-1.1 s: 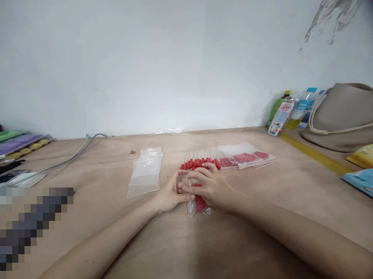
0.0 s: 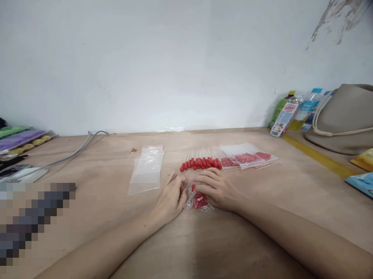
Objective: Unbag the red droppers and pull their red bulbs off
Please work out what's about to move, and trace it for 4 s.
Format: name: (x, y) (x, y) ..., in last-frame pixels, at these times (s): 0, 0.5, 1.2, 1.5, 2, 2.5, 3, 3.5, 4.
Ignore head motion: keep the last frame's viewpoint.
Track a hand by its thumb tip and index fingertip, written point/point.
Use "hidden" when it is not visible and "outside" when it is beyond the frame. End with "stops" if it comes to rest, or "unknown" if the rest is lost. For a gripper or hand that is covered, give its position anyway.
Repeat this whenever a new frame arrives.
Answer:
bunch of red-bulb droppers: hidden (202, 189) (200, 191) (186, 186) (155, 147) (177, 164) stops
left hand: (186, 190)/(191, 184) (191, 194)/(200, 187) (195, 195)/(196, 196) (183, 192)/(186, 188) (154, 154)/(154, 148) (178, 171)/(176, 159) (177, 171)/(176, 165) (189, 197)/(195, 195) (196, 204)/(199, 201)
right hand: (200, 188)/(194, 190) (211, 208)/(204, 185) (209, 204)/(201, 183) (210, 203)/(201, 183) (210, 203)/(201, 184) stops

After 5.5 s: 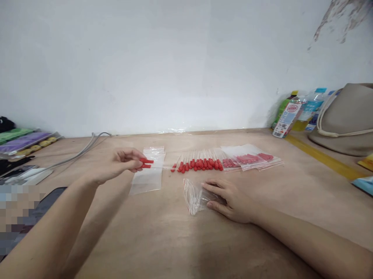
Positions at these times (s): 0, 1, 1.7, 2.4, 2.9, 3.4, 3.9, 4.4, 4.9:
clear zip bag: (203, 197) (203, 197) (200, 202) (206, 224) (148, 173) (145, 170) (137, 171) stops
clear zip bag: (245, 154) (245, 154) (245, 154) (245, 154) (244, 154) (225, 171) (193, 199) (188, 200) (183, 207)
bunch of red-bulb droppers: (150, 164) (168, 165) stops
bunch of red-bulb droppers: hidden hidden hidden hidden hidden hidden (197, 199) (193, 201) (189, 207)
left hand: (145, 163)/(146, 160) (174, 167)/(171, 167) (195, 216)/(201, 190) (179, 196)/(186, 182) (141, 159)/(145, 157) (157, 177)/(153, 167) (184, 194)/(191, 177) (187, 213)/(192, 190) (196, 195)/(201, 197)
right hand: (211, 205)/(202, 185) (211, 204)/(202, 187) (210, 213)/(202, 185) (231, 172)/(231, 156) (247, 164)/(241, 161) unknown

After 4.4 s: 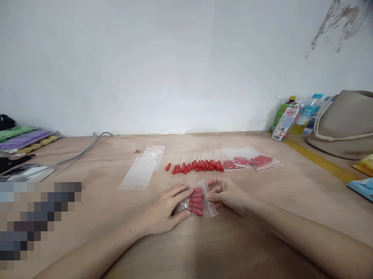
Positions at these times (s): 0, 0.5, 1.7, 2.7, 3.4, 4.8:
clear zip bag: (191, 199) (187, 206) (190, 206) (187, 201) stops
bunch of red-bulb droppers: (195, 201) (191, 207) (193, 204) (191, 199) (193, 198) (217, 177)
left hand: (189, 213)/(194, 190) (198, 195)/(203, 197) (193, 194)/(195, 197) (190, 214)/(193, 187) (191, 215)/(193, 191) (191, 213)/(193, 191)
right hand: (204, 198)/(206, 186) (198, 201)/(201, 183) (204, 196)/(206, 184) (196, 208)/(198, 196) (199, 202)/(199, 200) (222, 181)/(219, 175)

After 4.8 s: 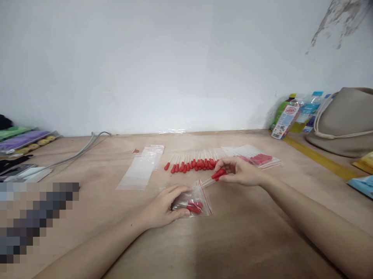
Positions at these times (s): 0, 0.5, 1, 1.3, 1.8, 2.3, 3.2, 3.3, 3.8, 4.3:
clear zip bag: (188, 201) (187, 202) (186, 201) (186, 200) (186, 199) (187, 202) (172, 205) (168, 208) (158, 224) (138, 176)
bunch of red-bulb droppers: (216, 176) (204, 150) (199, 163) (199, 163) (199, 163) (199, 163) hidden hidden hidden hidden
bunch of red-bulb droppers: (194, 208) (193, 207) (193, 208) (193, 206) (193, 200) (202, 195) (208, 149) (195, 149) (178, 166) (178, 166)
left hand: (190, 213)/(192, 190) (189, 212)/(193, 190) (189, 213)/(192, 191) (189, 212)/(191, 189) (187, 203)/(191, 188) (187, 216)/(192, 188) (185, 208)/(174, 201) (181, 201)/(170, 205) (165, 197)/(161, 186) (134, 163)/(129, 163)
right hand: (221, 180)/(218, 174) (201, 152)/(202, 147) (196, 168)/(195, 163) (209, 188)/(210, 190) (200, 208)/(195, 200) (206, 200)/(201, 196) (207, 152)/(208, 149) (195, 153)/(194, 151) (172, 170)/(174, 160) (217, 172)/(215, 169)

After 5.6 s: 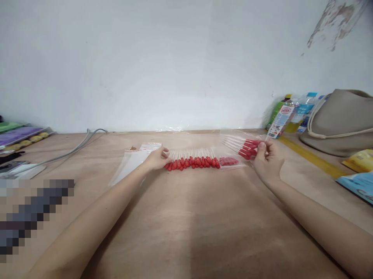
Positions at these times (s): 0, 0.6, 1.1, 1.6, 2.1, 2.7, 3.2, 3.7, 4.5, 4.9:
clear zip bag: hidden (193, 198) (183, 212) (181, 214) (180, 215) (183, 213) (183, 207) (182, 205) (186, 202) (186, 203)
bunch of red-bulb droppers: (167, 164) (164, 164) (160, 164) stops
bunch of red-bulb droppers: hidden (196, 192) (191, 204) (186, 204) (186, 206) (192, 197) (191, 196) (193, 195) (202, 187) (229, 155)
bunch of red-bulb droppers: hidden (198, 204) (190, 214) (186, 216) (185, 217) (192, 209) stops
left hand: (171, 158)/(168, 152) (168, 159)/(167, 159) (192, 193)/(203, 185) (191, 191)/(198, 194) (191, 197)/(199, 198) (184, 193)/(192, 195) (192, 215)/(195, 184) (194, 215)/(198, 185) (193, 217)/(196, 186) (191, 219)/(194, 184)

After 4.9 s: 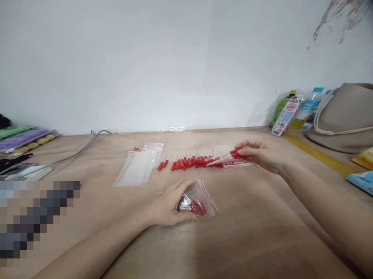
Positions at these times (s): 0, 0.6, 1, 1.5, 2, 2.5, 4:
clear zip bag: (190, 203) (186, 210) (186, 210) (186, 210) (187, 207) (186, 207) (189, 209)
bunch of red-bulb droppers: (233, 154) (187, 153) (184, 161) stops
bunch of red-bulb droppers: (197, 207) (195, 207) (195, 207) (195, 207) (195, 205) (197, 206) (162, 163)
left hand: (195, 219)/(198, 183) (179, 171)/(170, 153) (178, 172)/(170, 155) (181, 175)/(181, 165) (192, 212)/(197, 190) (192, 215)/(196, 190) (169, 158)/(163, 154)
right hand: (236, 153)/(235, 149) (186, 154)/(182, 149) (181, 165)/(179, 151) (210, 192)/(209, 193) (203, 220)/(200, 206) (203, 216)/(201, 206) (211, 217)/(204, 209)

